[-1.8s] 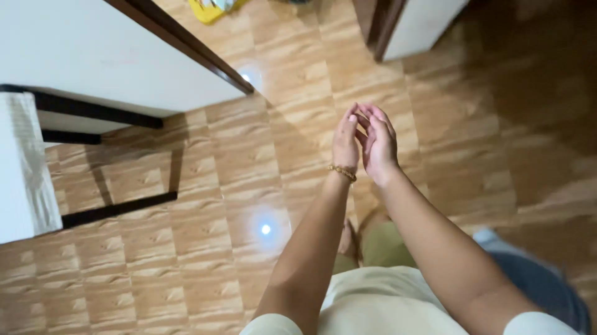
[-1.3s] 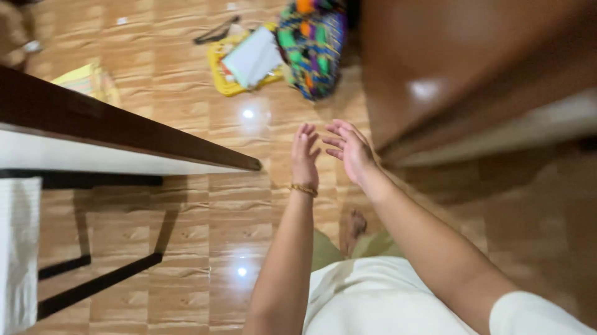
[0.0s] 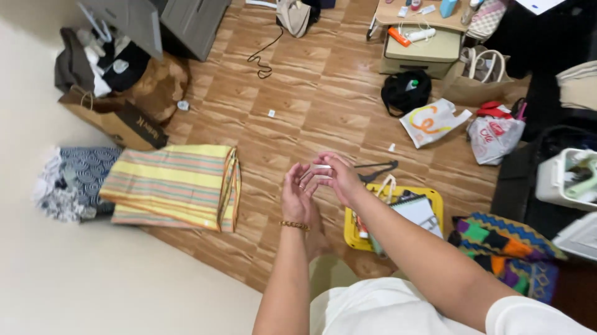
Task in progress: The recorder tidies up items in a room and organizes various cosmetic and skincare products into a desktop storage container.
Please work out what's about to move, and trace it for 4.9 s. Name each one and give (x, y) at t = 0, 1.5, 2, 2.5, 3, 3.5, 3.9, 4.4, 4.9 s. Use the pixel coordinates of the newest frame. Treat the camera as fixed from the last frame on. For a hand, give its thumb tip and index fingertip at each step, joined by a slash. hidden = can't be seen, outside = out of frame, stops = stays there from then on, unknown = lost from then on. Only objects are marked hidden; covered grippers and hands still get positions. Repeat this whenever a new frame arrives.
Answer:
light pink wide-tooth comb: hidden outside outside outside outside outside (490, 21) (492, 15) (493, 28)
left hand: (286, 174)/(299, 164) outside outside outside outside outside (463, 12)/(471, 8) (451, 12)/(458, 10) (441, 23)/(446, 23)
right hand: (330, 158)/(321, 155) (422, 3)/outside outside outside outside (471, 8)/(479, 5) (478, 34)/(486, 35) (477, 22)/(495, 22) (479, 39)/(478, 41)

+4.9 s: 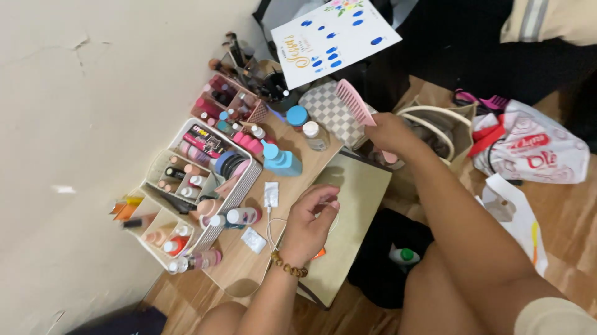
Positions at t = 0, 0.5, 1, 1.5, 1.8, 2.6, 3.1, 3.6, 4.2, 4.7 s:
light pink wide-tooth comb: (357, 106) (355, 113) (367, 113) (323, 154) (329, 136) (314, 152) (314, 145) (321, 144) (279, 158) (291, 152)
dusty pink comb with looped handle: (331, 105) (340, 111) (349, 110) (300, 152) (286, 156) (285, 153) (280, 153) (282, 146) (262, 157) (279, 154)
left hand: (337, 205)/(338, 192) (345, 210)/(348, 201) (337, 205)/(341, 197) (306, 168)/(314, 161) (286, 163)/(296, 157) (288, 164)/(294, 156) (287, 164)/(288, 152) (298, 175)/(276, 144) (275, 166)/(283, 153) (311, 173)/(313, 156)
right hand: (368, 131)/(366, 132) (356, 123)/(351, 116) (366, 130)/(365, 121) (327, 178)/(315, 167) (332, 156)/(322, 156) (318, 170)/(311, 168) (320, 164)/(313, 153) (327, 148)/(312, 155) (300, 181)/(299, 174) (308, 191)/(302, 176)

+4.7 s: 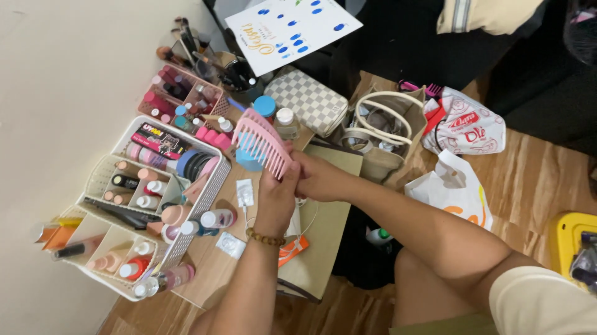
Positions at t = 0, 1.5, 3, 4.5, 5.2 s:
light pink wide-tooth comb: (268, 144) (372, 88) outside hidden hidden
dusty pink comb with looped handle: (257, 147) (363, 87) outside hidden hidden
hot pink wide-tooth comb: (424, 89) (424, 89) (424, 89) (424, 89) (433, 130)
white printed bag with red handles: (465, 124) (465, 124) (465, 124) (460, 131) (460, 163)
left hand: (293, 163)/(291, 147) (392, 112)/(399, 117) outside (450, 135)/(445, 131) (472, 187)/(470, 181)
right hand: (290, 184)/(281, 170) (385, 151)/(382, 155) outside (465, 147)/(459, 147) (451, 137)/(448, 118)

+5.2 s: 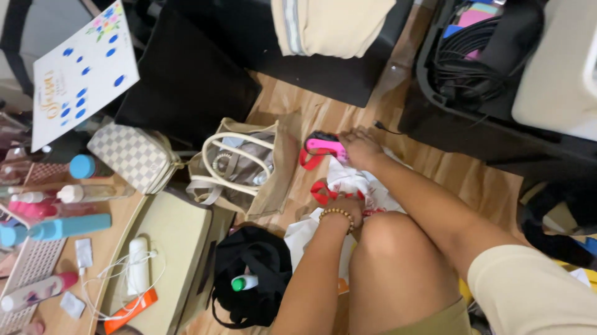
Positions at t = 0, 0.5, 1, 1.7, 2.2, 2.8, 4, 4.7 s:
hot pink wide-tooth comb: (328, 147) (325, 111) (220, 158) (99, 218) (94, 242) (37, 226) (38, 292) outside
white printed bag with red handles: (354, 186) (364, 173) (364, 173) (364, 173) (364, 173) (364, 173) (364, 173) hidden
left hand: (355, 219)/(361, 208) (322, 150)/(309, 134) (162, 175)/(153, 169) (89, 224)/(84, 216) (55, 247)/(49, 241) (4, 226)/outside outside outside
right hand: (342, 158)/(339, 136) (322, 121)/(316, 119) (221, 152)/(221, 148) (146, 248)/(139, 239) (143, 249)/(124, 236) (105, 251)/(95, 232) (56, 287)/(51, 274) outside

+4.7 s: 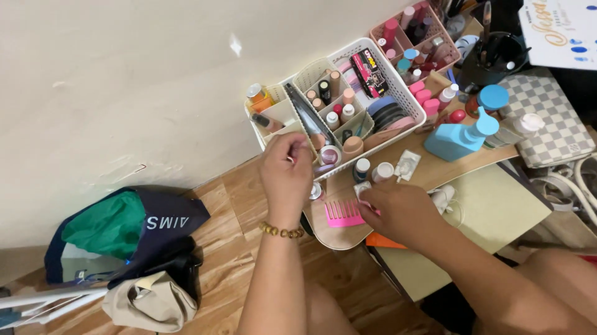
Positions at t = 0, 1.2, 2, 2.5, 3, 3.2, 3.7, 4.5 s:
small bottle with peach cap: (353, 146) hidden hidden hidden hidden hidden hidden (317, 131)
small purple jar with white rim: (329, 156) hidden hidden hidden hidden hidden hidden (304, 137)
black comb: (309, 115) (309, 115) (304, 103) (303, 103) (306, 106) (307, 106) (306, 105) (296, 99)
left hand: (301, 145)/(302, 140) (265, 140)/(262, 134) (266, 139)/(268, 132) (265, 142)/(271, 132) (267, 140)/(273, 129) (262, 138)/(268, 129) (265, 139)/(270, 129) (324, 145)/(308, 112)
right hand: (362, 209)/(364, 201) (317, 124)/(319, 124) (331, 156)/(334, 144) (329, 150)/(331, 142) (334, 163)/(340, 161) (341, 161)/(336, 156) (338, 158)/(335, 151) (329, 143)/(320, 147)

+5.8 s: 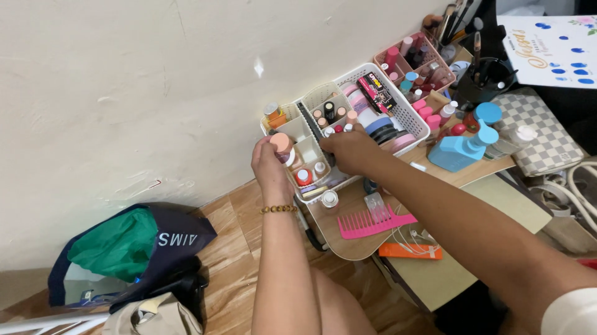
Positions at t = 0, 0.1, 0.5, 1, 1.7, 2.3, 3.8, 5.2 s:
small bottle with peach cap: (281, 144) (281, 143) (286, 140) (285, 138) (290, 141) (323, 154) (336, 173) hidden
small purple jar with white rim: (286, 157) (286, 156) (291, 153) (292, 151) (294, 155) (305, 155) (318, 171) hidden
left hand: (271, 146)/(274, 134) (271, 144)/(274, 134) (277, 142)/(280, 130) (277, 142)/(281, 130) (281, 143)/(285, 131) (320, 157)/(322, 147) (316, 171)/(319, 163) (313, 180)/(325, 179)
right hand: (340, 156)/(329, 153) (338, 157)/(327, 150) (362, 161)/(361, 156) (355, 159)/(340, 148) (328, 189)/(329, 185) (325, 170)/(324, 160) (346, 178)/(338, 167) (337, 167)/(340, 165)

